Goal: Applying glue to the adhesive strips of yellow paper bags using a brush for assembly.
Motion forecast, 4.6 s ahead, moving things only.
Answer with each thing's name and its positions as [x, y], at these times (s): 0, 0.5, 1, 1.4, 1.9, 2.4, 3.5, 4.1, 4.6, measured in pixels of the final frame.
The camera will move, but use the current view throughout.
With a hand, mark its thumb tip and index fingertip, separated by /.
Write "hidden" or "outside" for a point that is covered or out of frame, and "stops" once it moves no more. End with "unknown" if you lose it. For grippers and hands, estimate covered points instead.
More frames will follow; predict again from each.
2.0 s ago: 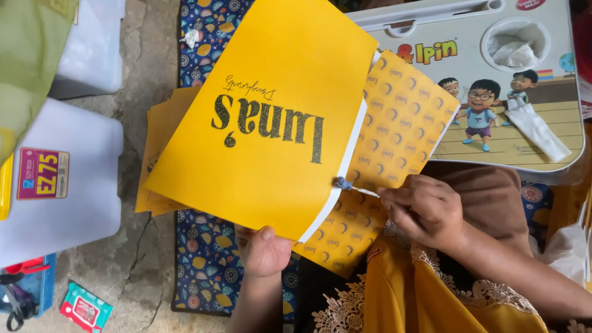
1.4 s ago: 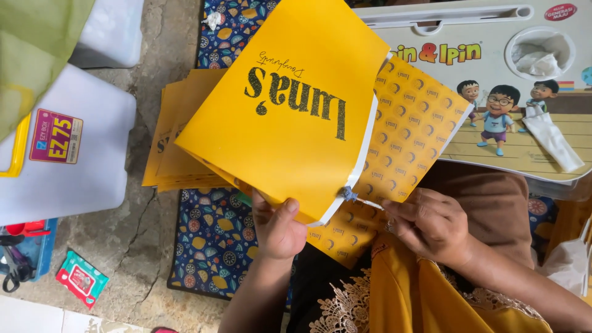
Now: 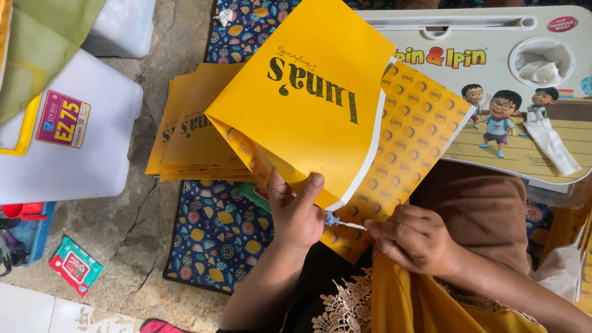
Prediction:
yellow Luna's paper bag: [338, 120] [339, 121] [340, 118] [337, 120] [332, 118] [340, 111] [355, 107] [385, 105] [374, 101]
small blue-tipped glue brush: [348, 224] [352, 247] [350, 227] [368, 202] [379, 186] [537, 102] outside hidden hidden
folded white wipe: [552, 145] [552, 145] [552, 145] [552, 145] [552, 145] [552, 145] [552, 145] [572, 121] [363, 169]
left hand: [318, 182]/[303, 162] [316, 180]/[300, 159] [315, 183]/[302, 163] [311, 190]/[286, 162] [305, 199]/[280, 167] [298, 191]/[282, 158] [299, 165]/[293, 133] [341, 153]/[330, 119] [343, 142]/[336, 123]
right hand: [375, 230]/[375, 227] [384, 248]/[377, 241] [378, 233]/[376, 227] [399, 215]/[388, 205] [411, 200]/[400, 193] [539, 120]/[540, 108] outside [587, 131]/outside [386, 168]/[374, 165]

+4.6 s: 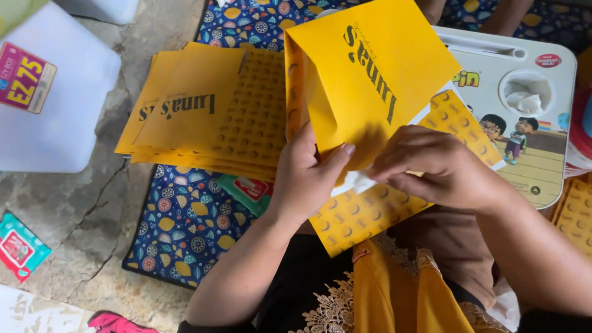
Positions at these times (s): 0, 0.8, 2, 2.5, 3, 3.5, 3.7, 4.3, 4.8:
yellow Luna's paper bag: [384, 116] [370, 114] [374, 114] [351, 130] [354, 139] [358, 142] [360, 144] [357, 147] [373, 140]
folded white wipe: [361, 181] [340, 180] [347, 172] [576, 101] [556, 155] [556, 155] [556, 155] hidden hidden
left hand: [348, 151]/[343, 132] [338, 144]/[335, 128] [341, 145]/[337, 131] [271, 145]/[269, 138] [267, 135]/[276, 119] [288, 134]/[293, 136] [293, 134]/[297, 139] [255, 126]/[266, 121] [273, 187]/[275, 183]
right hand: [385, 183]/[376, 178] [348, 175]/[347, 168] [350, 173]/[353, 160] [579, 113]/[588, 109] [577, 152]/outside [411, 93]/[406, 98] [364, 92]/[342, 85] [290, 149]/[313, 120] [308, 123]/[332, 90]

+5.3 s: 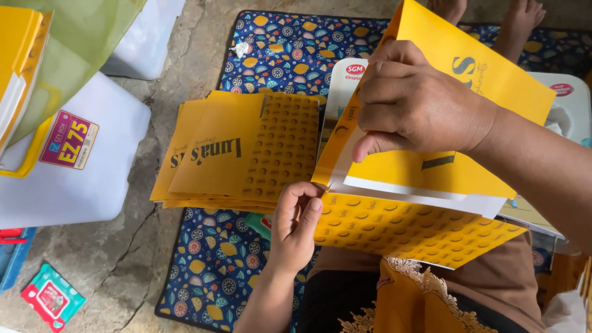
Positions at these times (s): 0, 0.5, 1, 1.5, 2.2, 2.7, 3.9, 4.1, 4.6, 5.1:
yellow Luna's paper bag: [430, 153] [443, 154] [450, 158] [445, 154] [433, 166] [434, 161] [429, 157] [432, 158] [435, 160] [443, 163]
left hand: [320, 205]/[322, 196] [333, 197]/[334, 188] [337, 196]/[336, 185] [332, 227]/[333, 206] [331, 216]/[319, 212] [347, 205]/[331, 182] [333, 182]/[326, 173] [336, 184]/[330, 175] [339, 188]/[334, 179] [341, 190]/[336, 187]
right hand: [351, 157]/[378, 130] [346, 161]/[369, 137] [343, 162]/[369, 138] [349, 162]/[374, 140] [348, 166]/[375, 145] [346, 168]/[369, 151] [326, 152]/[348, 135] [329, 155]/[347, 135] [334, 158]/[351, 136] [334, 163]/[355, 143]

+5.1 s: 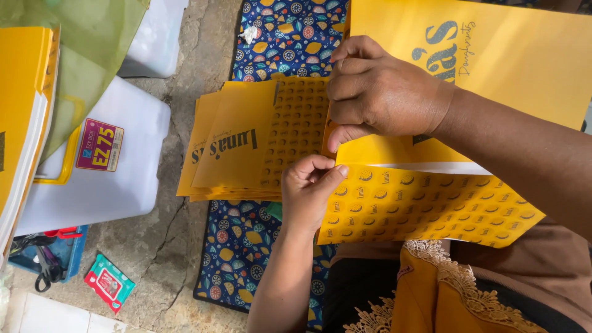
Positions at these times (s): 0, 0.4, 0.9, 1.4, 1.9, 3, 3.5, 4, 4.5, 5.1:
yellow Luna's paper bag: [449, 134] [450, 130] [458, 120] [470, 115] [495, 130] [506, 139] [498, 136] [492, 145] stops
left hand: [343, 173]/[337, 171] [343, 167]/[341, 169] [337, 160]/[336, 159] [354, 151]/[352, 151] [390, 150]/[390, 155] [393, 155]/[389, 157] [392, 153]/[372, 121] [403, 173]/[395, 143] [425, 162]/[400, 132] [421, 163]/[400, 129]
right hand: [329, 148]/[350, 123] [326, 147]/[346, 120] [345, 142]/[336, 104] [511, 165]/[518, 165] [535, 182]/[554, 185] [532, 190]/[564, 201] [534, 195]/[569, 202] [547, 208]/[577, 208] [556, 211]/[584, 214] [559, 211]/[585, 215]

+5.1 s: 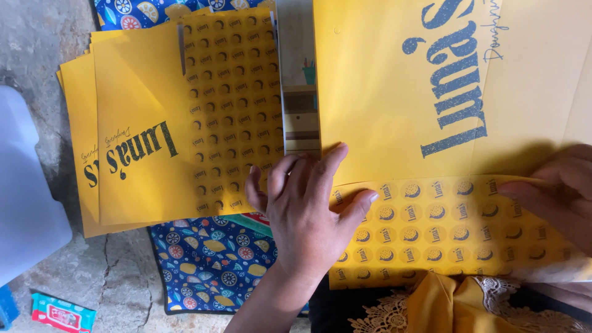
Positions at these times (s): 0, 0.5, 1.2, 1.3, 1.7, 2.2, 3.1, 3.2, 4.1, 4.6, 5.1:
yellow Luna's paper bag: [455, 139] [456, 138] [448, 134] [448, 132] [429, 137] [436, 124] [432, 120] [434, 118] [439, 118] stops
left hand: [372, 186]/[340, 149] [359, 204]/[339, 153] [341, 220]/[342, 175] [347, 218]/[345, 169] [311, 194]/[322, 146] [314, 161]/[318, 120] [323, 175]/[329, 141] [327, 183]/[330, 141] [337, 199]/[332, 145] [341, 195]/[331, 144] [341, 193]/[332, 142]
right hand: [511, 191]/[536, 195] [510, 191]/[538, 193] [510, 182]/[503, 186] [513, 179]/[503, 186] unknown

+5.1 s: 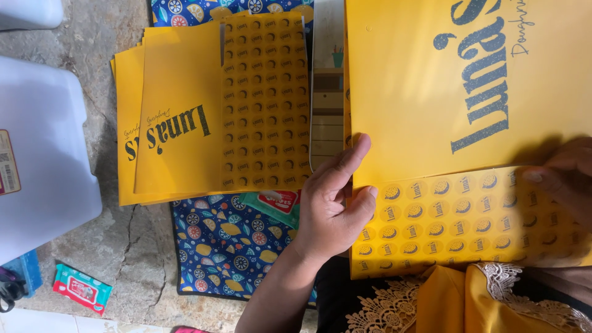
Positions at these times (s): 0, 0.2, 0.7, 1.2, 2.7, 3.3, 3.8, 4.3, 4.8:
yellow Luna's paper bag: [474, 134] [474, 135] [497, 139] [493, 139] [490, 140] [487, 144] [495, 145] [498, 144] [500, 143]
left hand: [369, 192]/[367, 142] [377, 191]/[367, 142] [374, 182]/[365, 140] [372, 182]/[365, 139] [370, 176]/[369, 135] [369, 177]/[385, 163] [410, 222]/[408, 193] [362, 201]/[351, 153] [364, 197]/[357, 157]
right hand: [530, 180]/[546, 175] [529, 181]/[546, 181] [522, 180]/[545, 183] [521, 180]/[548, 188] [512, 178]/[548, 193] [517, 181]/[553, 193] [526, 187]/[558, 191] [543, 194]/[564, 197] [533, 181]/[549, 158]

